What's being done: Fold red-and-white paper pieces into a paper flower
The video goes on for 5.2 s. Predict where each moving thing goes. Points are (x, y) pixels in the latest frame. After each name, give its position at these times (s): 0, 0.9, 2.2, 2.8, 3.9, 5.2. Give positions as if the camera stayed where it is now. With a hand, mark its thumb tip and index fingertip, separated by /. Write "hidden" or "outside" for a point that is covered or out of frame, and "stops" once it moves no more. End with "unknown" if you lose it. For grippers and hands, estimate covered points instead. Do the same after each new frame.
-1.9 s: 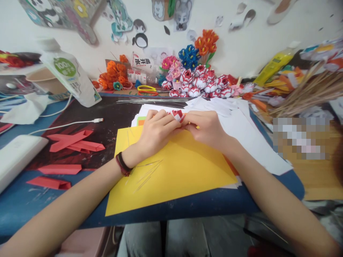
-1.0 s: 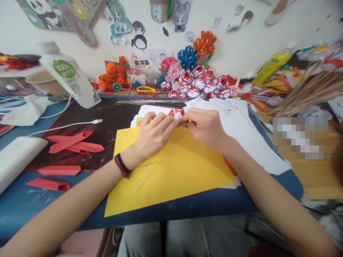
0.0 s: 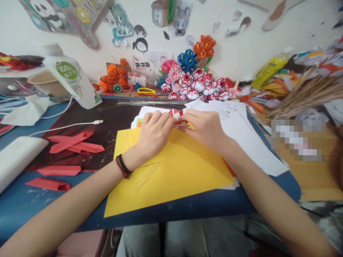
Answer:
red-and-white paper flower: (177, 115) (179, 118) (179, 119) (178, 118) (175, 116) (184, 116)
left hand: (174, 124)/(174, 122) (173, 125)/(173, 127) (176, 131)/(176, 129) (176, 130)/(178, 127) (176, 127)/(175, 127) (178, 131)/(181, 130)
right hand: (180, 124)/(181, 123) (186, 123)/(181, 129) (187, 127)/(183, 134) (187, 126)/(181, 131) (184, 125)/(180, 130) (189, 103)/(172, 110)

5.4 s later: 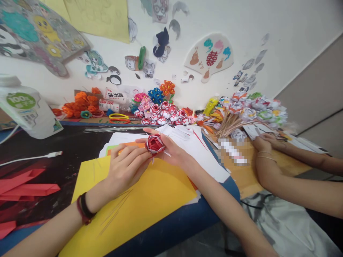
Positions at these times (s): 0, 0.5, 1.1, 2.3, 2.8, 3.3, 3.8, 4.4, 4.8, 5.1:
red-and-white paper flower: (155, 143) (154, 146) (153, 151) (142, 144) (141, 145) (142, 141) (140, 137) (141, 133) (143, 136) (144, 139)
left hand: (149, 157)/(151, 155) (148, 155)/(148, 155) (148, 155)/(149, 155) (140, 145)/(139, 149) (139, 145)/(138, 149) (140, 144)/(136, 140) (142, 150)/(137, 152) (131, 143)/(132, 145) (133, 143)/(133, 141) (143, 148)/(139, 145)
right hand: (158, 135)/(145, 130) (151, 145)/(144, 135) (149, 140)/(145, 145) (147, 150)/(146, 150) (148, 151)/(147, 151) (150, 142)/(152, 145) (150, 144)/(152, 143) (158, 139)/(157, 141) (151, 146)/(152, 146) (153, 148)/(155, 152)

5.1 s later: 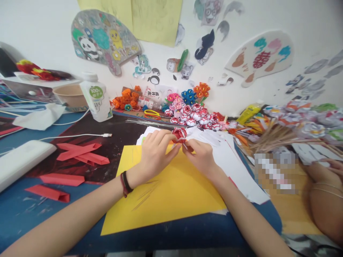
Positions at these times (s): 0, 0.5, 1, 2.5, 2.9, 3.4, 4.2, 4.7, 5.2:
red-and-white paper flower: (179, 135) (180, 138) (175, 139) (183, 141) (183, 140) (183, 140) (186, 138) (185, 140) (184, 145)
left hand: (179, 143)/(176, 140) (181, 145)/(176, 146) (174, 139)/(171, 142) (181, 144)/(179, 147) (182, 144)/(179, 147) (182, 143)/(181, 145) (184, 148)/(183, 148) (180, 148)/(177, 150) (178, 149)/(176, 152)
right hand: (186, 146)/(186, 150) (184, 148)/(187, 156) (184, 148)/(180, 148) (187, 140)/(180, 136) (187, 139)/(181, 134) (186, 138)/(181, 133) (189, 141)/(190, 129) (185, 143)/(182, 131) (181, 146)/(177, 137)

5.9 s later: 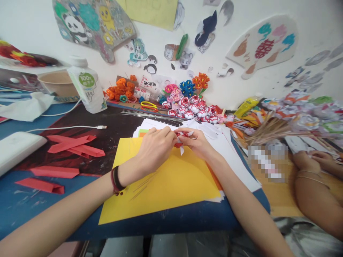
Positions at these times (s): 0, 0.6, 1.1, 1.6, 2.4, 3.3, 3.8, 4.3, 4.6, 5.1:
red-and-white paper flower: (180, 139) (179, 136) (178, 137) (181, 139) (179, 130) (176, 131) (176, 130) (176, 138) stops
left hand: (175, 139)/(172, 142) (175, 134)/(173, 137) (174, 140)/(172, 141) (177, 146)/(175, 145) (175, 136)/(174, 137) (172, 140)/(174, 140) (172, 139)/(174, 138) (172, 143)/(174, 145) stops
right hand: (180, 138)/(175, 131) (182, 133)/(176, 127) (179, 137)/(174, 129) (177, 136)/(172, 132) (179, 142)/(184, 147) (179, 146)/(182, 149) (177, 144)/(179, 150) (183, 137)/(183, 143) (176, 139)/(172, 131) (174, 141)/(173, 135)

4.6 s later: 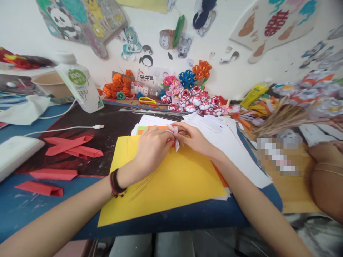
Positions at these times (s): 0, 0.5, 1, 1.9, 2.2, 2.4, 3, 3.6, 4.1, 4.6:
left hand: (171, 140)/(173, 142) (171, 141)/(172, 145) (171, 140)/(172, 143) (172, 140)/(167, 147) (171, 140)/(168, 147) (173, 140)/(167, 147) (172, 141)/(171, 147) (174, 136)/(171, 139) (177, 133)/(171, 135) (177, 134)/(171, 135)
right hand: (175, 135)/(171, 127) (173, 138)/(173, 131) (175, 138)/(174, 130) (175, 138)/(174, 131) (175, 139)/(173, 131) (175, 139)/(173, 131) (176, 138)/(174, 130) (184, 133)/(180, 126) (182, 129)/(179, 122) (182, 128)/(178, 121)

